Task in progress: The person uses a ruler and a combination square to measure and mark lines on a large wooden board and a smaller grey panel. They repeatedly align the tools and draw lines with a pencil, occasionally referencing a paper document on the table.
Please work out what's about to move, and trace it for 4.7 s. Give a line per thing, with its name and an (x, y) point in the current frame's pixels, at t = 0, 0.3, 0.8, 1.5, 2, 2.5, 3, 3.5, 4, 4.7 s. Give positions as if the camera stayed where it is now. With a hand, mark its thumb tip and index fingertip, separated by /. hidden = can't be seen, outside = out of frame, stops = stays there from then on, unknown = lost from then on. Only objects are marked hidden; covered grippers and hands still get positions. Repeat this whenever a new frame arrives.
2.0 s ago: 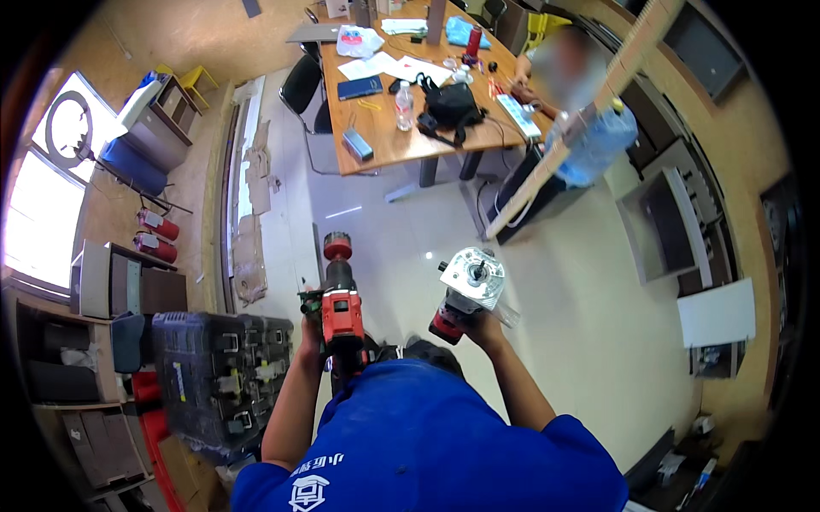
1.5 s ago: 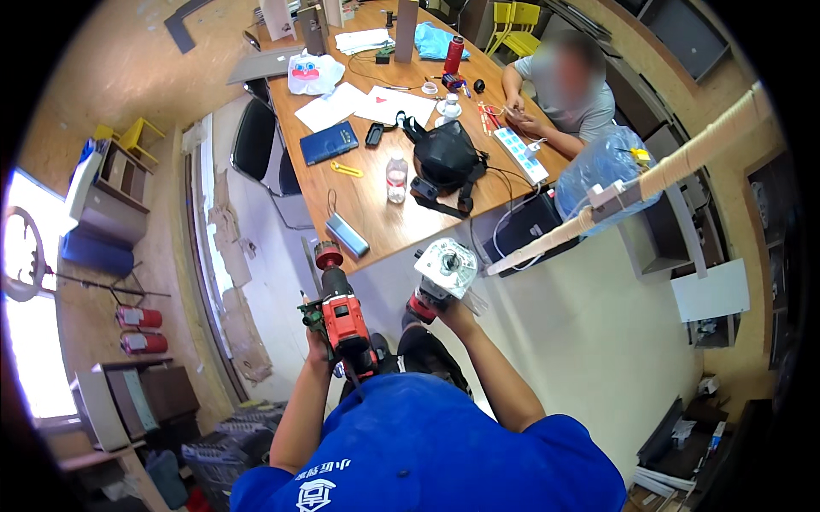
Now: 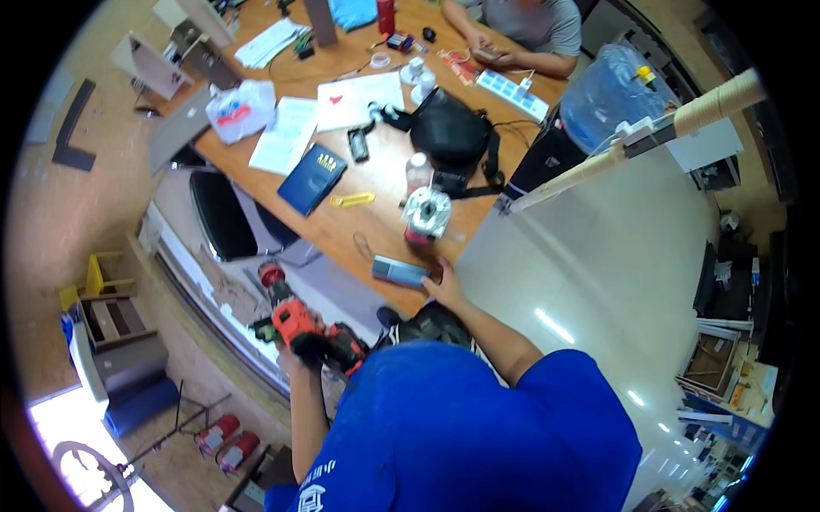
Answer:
red and black cordless drill: (300, 325) (270, 345) (270, 320) (242, 237) (306, 227) (346, 229) (357, 222) (361, 213) (372, 212) (357, 210)
silver-blue power bank: (401, 273) (380, 274) (346, 197) (357, 158) (358, 151) stops
green combination square with steel ruler: (265, 330) (244, 342) (246, 329) (250, 265) (314, 220) (354, 221) (373, 223) (375, 222) (319, 204) (161, 324)
left hand: (275, 324)/(299, 306) (253, 332)/(277, 321) (250, 321)/(273, 304) (241, 253)/(271, 251) (299, 208)/(320, 211) (349, 204)/(359, 214) (374, 202)/(374, 208) (378, 198)/(372, 206) (312, 183)/(320, 201) (144, 322)/(157, 321)
right hand: (423, 278)/(440, 256) (393, 291)/(398, 260) (338, 217)/(359, 204) (351, 173)/(371, 171) (335, 282)/(339, 260) (330, 261)/(339, 254) (349, 251)/(347, 250) (367, 239)/(356, 238) (363, 240)/(362, 242) (255, 238)/(259, 233)

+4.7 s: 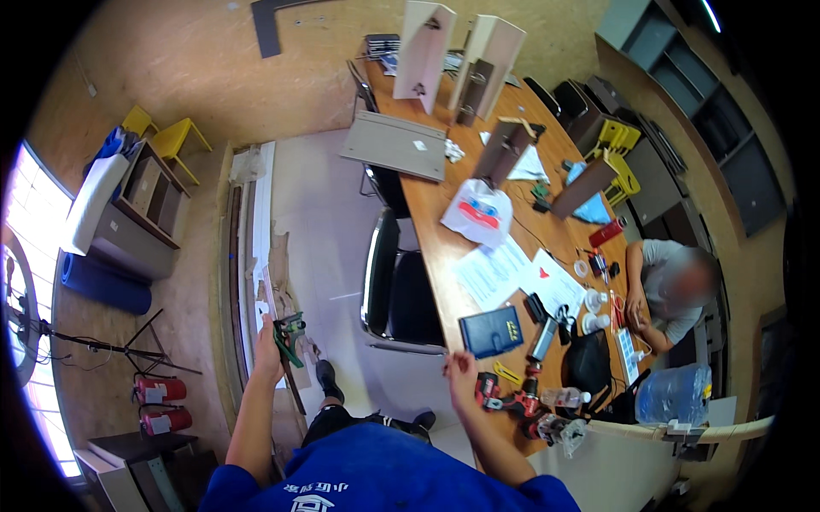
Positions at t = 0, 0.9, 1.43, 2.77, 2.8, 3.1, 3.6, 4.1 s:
green combination square with steel ruler: (286, 338) (220, 176) (216, 113) (251, 77) (253, 76) (262, 74) (293, 78) (291, 85)
grey rectangular panel: (396, 146) (399, 153) (402, 130) (317, 42) (318, 41) (320, 37) (317, 40) (325, 51)
left hand: (263, 314)/(281, 329) (210, 164)/(221, 171) (208, 106)/(215, 113) (250, 71)/(256, 72) (250, 70)/(257, 71) (259, 68)/(262, 71) (299, 72)/(297, 76) (303, 79)/(296, 84)
right hand: (449, 357)/(452, 354) (404, 188)/(405, 170) (410, 153)/(409, 147) (330, 41)/(330, 38) (330, 40)/(331, 37) (330, 38)/(330, 36) (322, 53)/(328, 50) (322, 68)/(332, 66)

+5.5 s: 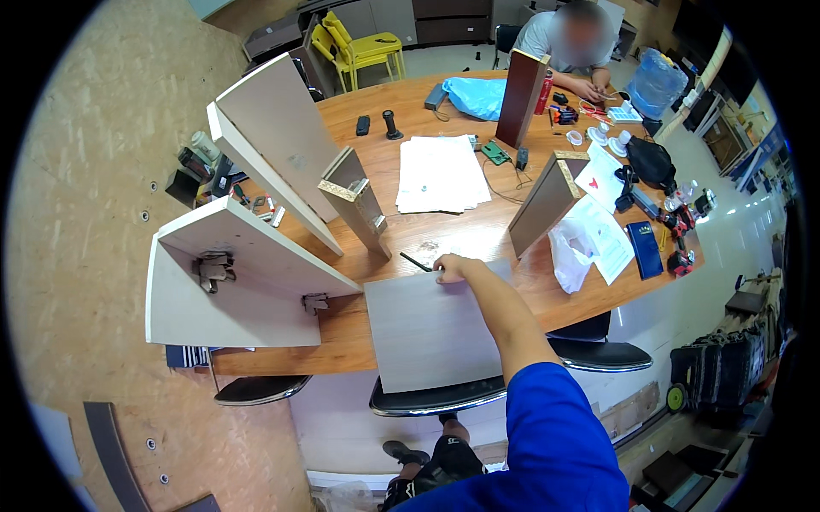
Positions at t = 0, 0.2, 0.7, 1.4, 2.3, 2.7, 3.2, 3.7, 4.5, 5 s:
green combination square with steel ruler: hidden hidden (324, 485) (212, 484) (174, 474) (163, 458) (168, 470) (166, 466) (156, 414) (150, 411)
grey rectangular panel: (436, 328) (435, 324) (399, 336) (399, 336) (399, 336) (399, 336) (399, 336) (399, 336) hidden hidden
white pencil: hidden hidden hidden (212, 499) (183, 507) (169, 467) (162, 486) (191, 486) (184, 433) (177, 425)
left hand: (317, 461)/(331, 469) (310, 445)/(324, 454) (313, 478)/(328, 484) (200, 494)/(202, 483) (179, 494)/(183, 494) (165, 456)/(166, 466) (156, 476)/(155, 477) (189, 481)/(192, 480) (179, 426)/(182, 425) (171, 421)/(176, 417)
right hand: (439, 281)/(436, 272) (442, 272)/(441, 268) (450, 321)/(446, 320) (233, 494)/(245, 501) (184, 462)/(184, 458) (187, 474)/(162, 456) (175, 480)/(166, 467) (158, 470)/(155, 464) (141, 411)/(143, 402) (137, 413)/(136, 401)

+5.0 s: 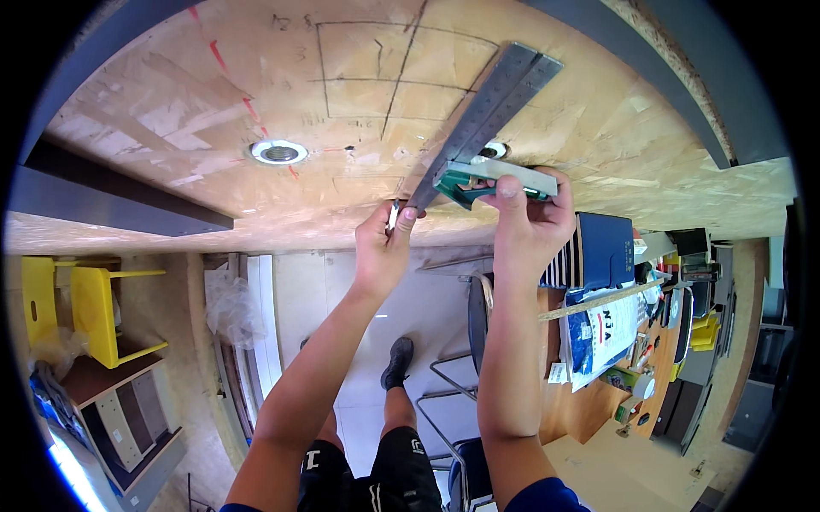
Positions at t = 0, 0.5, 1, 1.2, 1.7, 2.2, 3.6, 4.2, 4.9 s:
green combination square with steel ruler: (456, 172) (450, 177) (449, 176) (448, 175) (425, 174) (431, 175) (451, 162) (449, 154) (437, 152)
white pencil: (393, 216) (386, 222) (386, 218) (385, 218) (365, 219) (371, 221) (380, 217) (378, 216) (371, 218)
left hand: (410, 208)/(415, 214) (407, 211)/(410, 216) (408, 209)/(409, 214) (409, 209)/(411, 213) (389, 209)/(392, 216) (390, 212)/(394, 217) (400, 208)/(402, 213) (398, 210)/(401, 219) (393, 208)/(397, 217)
right hand: (498, 175)/(525, 171) (480, 178)/(515, 174) (481, 176)/(514, 174) (479, 175)/(512, 174) (457, 177)/(492, 173) (458, 178)/(494, 172) (486, 160)/(503, 160) (478, 159)/(505, 159) (470, 158)/(501, 158)

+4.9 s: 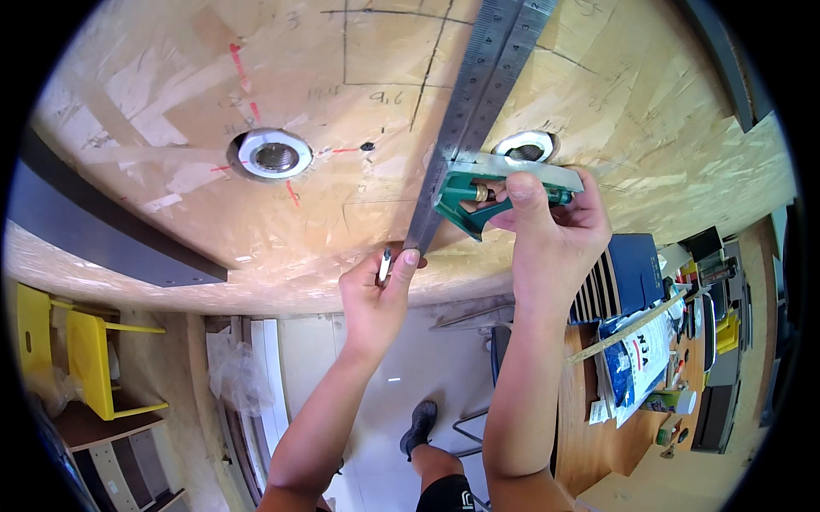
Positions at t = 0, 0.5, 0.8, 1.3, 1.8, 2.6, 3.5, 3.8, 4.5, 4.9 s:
green combination square with steel ruler: (457, 177) (452, 170) (453, 180) (465, 191) (450, 198) (450, 202) (453, 184) (453, 196) (445, 174) (443, 198)
right hand: (504, 168)/(534, 169) (503, 165)/(533, 169) (502, 172)/(537, 173) (505, 185)/(538, 179) (498, 189)/(537, 182) (497, 189)/(534, 187) (505, 174)/(542, 175) (501, 183)/(536, 182) (511, 169)/(530, 165) (487, 189)/(530, 183)

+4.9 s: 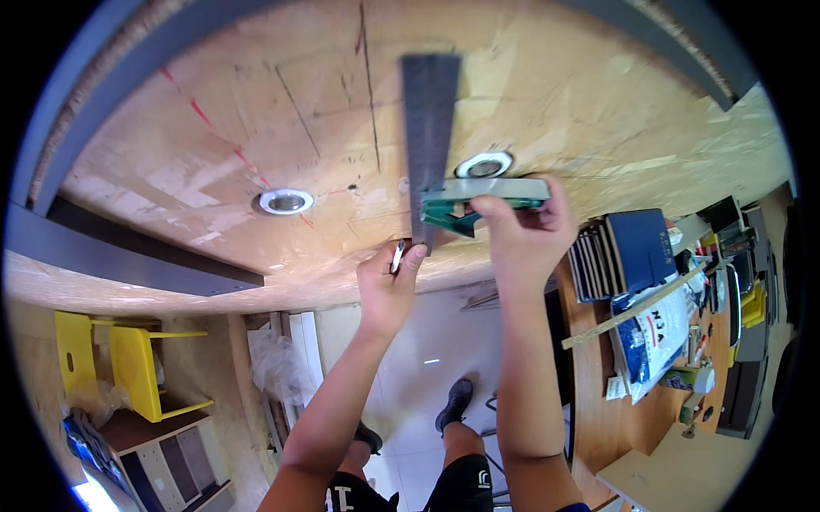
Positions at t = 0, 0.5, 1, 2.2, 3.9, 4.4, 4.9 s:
green combination square with steel ruler: (438, 198) (439, 194) (439, 184) (428, 171) (417, 164) (404, 165) (407, 166)
white pencil: (397, 257) (402, 249) (390, 261) (300, 137) (243, 158) (221, 148) (217, 140)
left hand: (426, 246)/(420, 246) (424, 243)/(417, 246) (408, 244)/(396, 246) (398, 112)/(377, 88) (373, 103)/(342, 74) (357, 109)/(330, 71) (373, 104)/(337, 64)
right hand: (468, 192)/(510, 180) (472, 198)/(545, 190) (406, 212)/(419, 179) (400, 205)/(406, 193) (403, 197)/(400, 192) (390, 197)/(388, 193) (393, 200)/(392, 194)

